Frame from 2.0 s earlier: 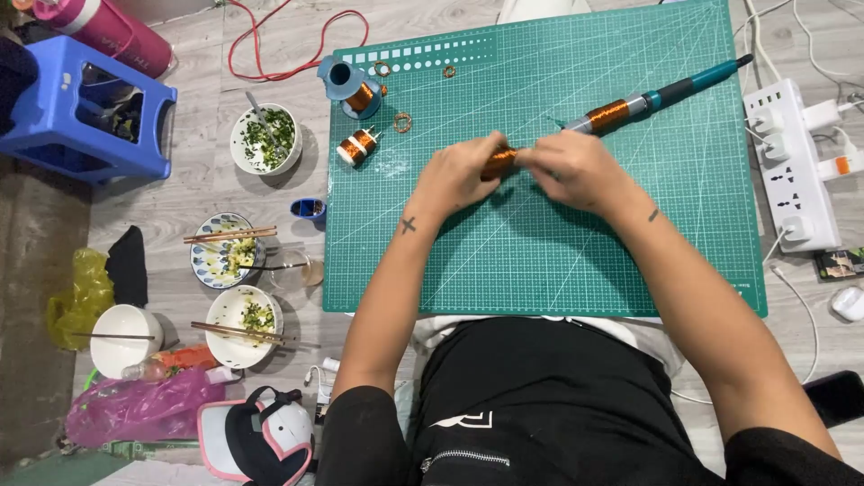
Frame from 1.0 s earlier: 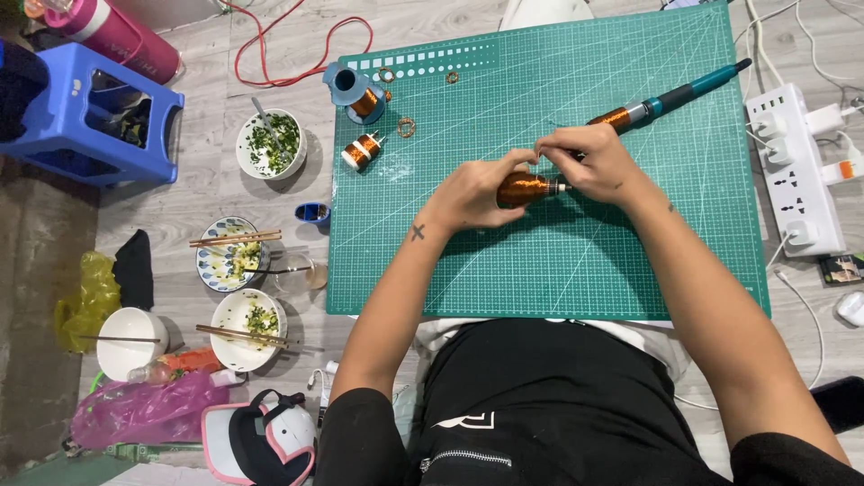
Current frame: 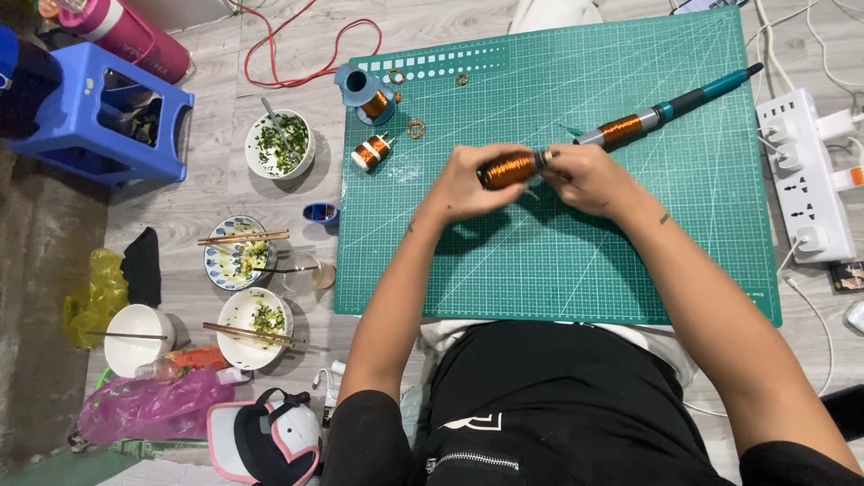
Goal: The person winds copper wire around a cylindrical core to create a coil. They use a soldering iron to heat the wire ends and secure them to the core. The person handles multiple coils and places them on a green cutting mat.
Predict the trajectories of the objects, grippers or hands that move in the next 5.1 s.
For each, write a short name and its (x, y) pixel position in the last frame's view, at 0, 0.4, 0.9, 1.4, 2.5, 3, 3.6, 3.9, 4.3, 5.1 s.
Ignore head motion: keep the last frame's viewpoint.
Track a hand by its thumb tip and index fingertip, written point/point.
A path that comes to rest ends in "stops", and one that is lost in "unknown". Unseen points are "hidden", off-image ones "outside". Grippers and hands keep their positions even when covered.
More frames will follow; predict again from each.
bulging copper coil with metal tip: (509, 169) (510, 169) (526, 192) (488, 149) (276, 118) (326, 165) (495, 146) (529, 188) (522, 191) (524, 194)
grey tube wound with copper wire: (620, 131) (620, 131) (620, 131) (590, 137) (597, 71) (598, 70) (401, 129) stops
left hand: (525, 185)/(530, 149) (506, 186)/(513, 152) (523, 209)/(544, 173) (506, 164)/(499, 129) (292, 97)/(273, 94) (360, 163)/(333, 126) (506, 163)/(501, 128) (519, 208)/(522, 168) (526, 206)/(526, 167) (524, 212)/(523, 175)
right hand: (540, 173)/(541, 176) (539, 178)/(532, 176) (550, 158)/(541, 156) (598, 153)/(593, 125) (608, 84)/(598, 60) (564, 98)/(559, 29) (532, 173)/(520, 174) (550, 151)/(542, 153) (555, 147)/(544, 156) (557, 149)/(554, 155)

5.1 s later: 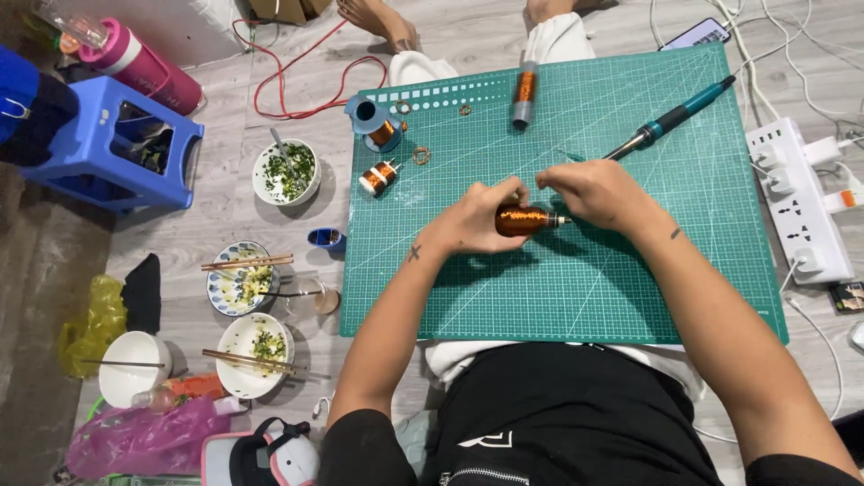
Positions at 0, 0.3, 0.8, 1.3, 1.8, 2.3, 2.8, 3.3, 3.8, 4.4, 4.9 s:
bulging copper coil with metal tip: (522, 220) (495, 180) (510, 206) (488, 191) (483, 198) (467, 181) (422, 247) (369, 254) (330, 248) (329, 243) (332, 238)
grey tube wound with copper wire: (525, 92) (525, 92) (525, 92) (525, 92) (525, 92) (525, 92) (525, 92) (399, 154) (335, 87) (348, 96) (355, 88)
blue spool of copper wire: (375, 126) (375, 126) (375, 126) (375, 126) (375, 126) (375, 126) (375, 126) (375, 126) (375, 126) (375, 126) (367, 109)
left hand: (523, 238)/(522, 203) (498, 196)/(493, 163) (516, 220)/(529, 182) (502, 206)/(508, 170) (494, 214)/(505, 179) (482, 203)/(482, 165) (439, 261)/(443, 225) (391, 266)/(380, 229) (340, 258)/(336, 226) (339, 254)/(338, 223) (341, 250)/(342, 219)
right hand: (553, 179)/(550, 185) (533, 210)/(539, 215) (546, 184)/(543, 190) (543, 179)/(538, 175) (561, 163)/(560, 134) (570, 147)/(562, 130) (482, 155)/(461, 127) (419, 162)/(399, 159) (334, 80)/(322, 59) (346, 95)/(348, 82) (360, 125)/(356, 40)

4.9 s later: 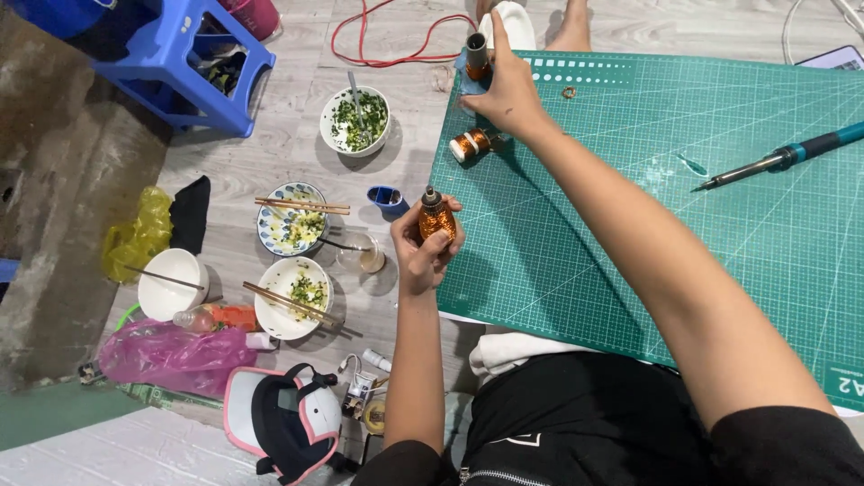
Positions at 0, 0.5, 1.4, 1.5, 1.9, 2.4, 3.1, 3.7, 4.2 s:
bulging copper coil with metal tip: (436, 220) (441, 221) (622, 197) (619, 181) (604, 188) (628, 233) (608, 198) (619, 217) (609, 189)
grey tube wound with copper wire: (475, 59) (618, 62) (798, 95) stops
blue spool of copper wire: (477, 85) (601, 99) (758, 133) stops
left hand: (444, 235)/(450, 201) (450, 234)/(451, 201) (633, 221)/(652, 176) (632, 203)/(645, 160) (610, 206)/(618, 172) (621, 249)/(651, 216) (613, 214)/(634, 176) (607, 232)/(632, 199) (602, 205)/(618, 170)
right hand: (467, 101)/(496, 7) (597, 103)/outside (687, 213)/(653, 192) (675, 204)/(654, 205) (659, 206)/(649, 204) (667, 187)/(662, 178) (650, 207)/(636, 192) (664, 190)/(651, 193) (641, 225)/(626, 226)

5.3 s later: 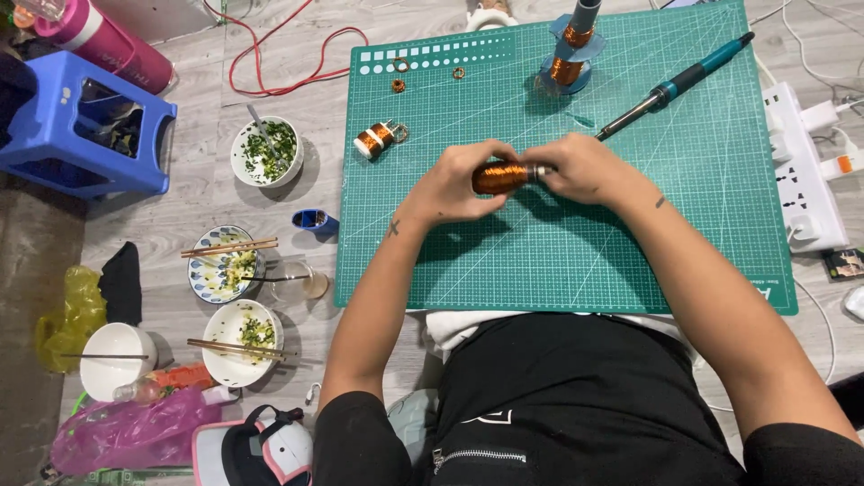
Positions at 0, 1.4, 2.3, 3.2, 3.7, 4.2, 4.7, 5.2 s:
bulging copper coil with metal tip: (502, 177) (507, 185) (498, 167) (495, 169) (494, 163) (504, 180) (495, 142) (498, 147)
left hand: (503, 191)/(517, 156) (506, 204)/(521, 165) (512, 181)/(523, 142) (511, 188)/(519, 144) (491, 179)/(505, 145) (507, 196)/(530, 153) (509, 154)/(505, 118) (500, 161)/(497, 128)
right hand: (543, 169)/(522, 165) (529, 148)/(519, 156) (537, 160)/(537, 163) (533, 161)/(532, 169) (527, 159)/(519, 159) (535, 149)/(531, 157) (530, 148)/(527, 154) (529, 154)/(526, 152)

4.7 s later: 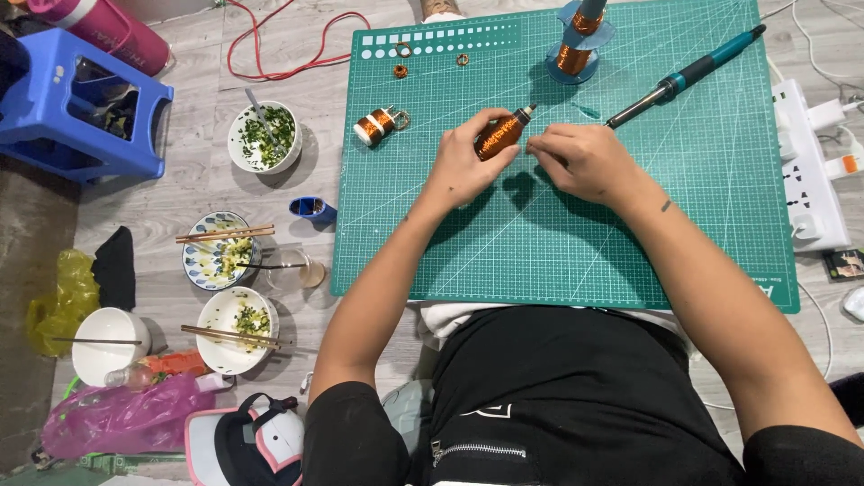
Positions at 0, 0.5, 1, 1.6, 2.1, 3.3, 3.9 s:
bulging copper coil with metal tip: (501, 136) (503, 141) (516, 171) (520, 167) (507, 135) (505, 128) (496, 124)
left hand: (515, 149)/(512, 112) (506, 156)/(503, 122) (502, 186)/(519, 151) (525, 183)/(542, 147) (526, 148)/(520, 114) (515, 127)/(529, 116) (509, 120)/(517, 119)
right hand: (537, 144)/(533, 149) (535, 149)/(533, 148) (543, 137)/(537, 135) (546, 137)/(538, 145) (540, 147)/(533, 120) (573, 102)/(572, 91) (661, 47)/(667, 48)

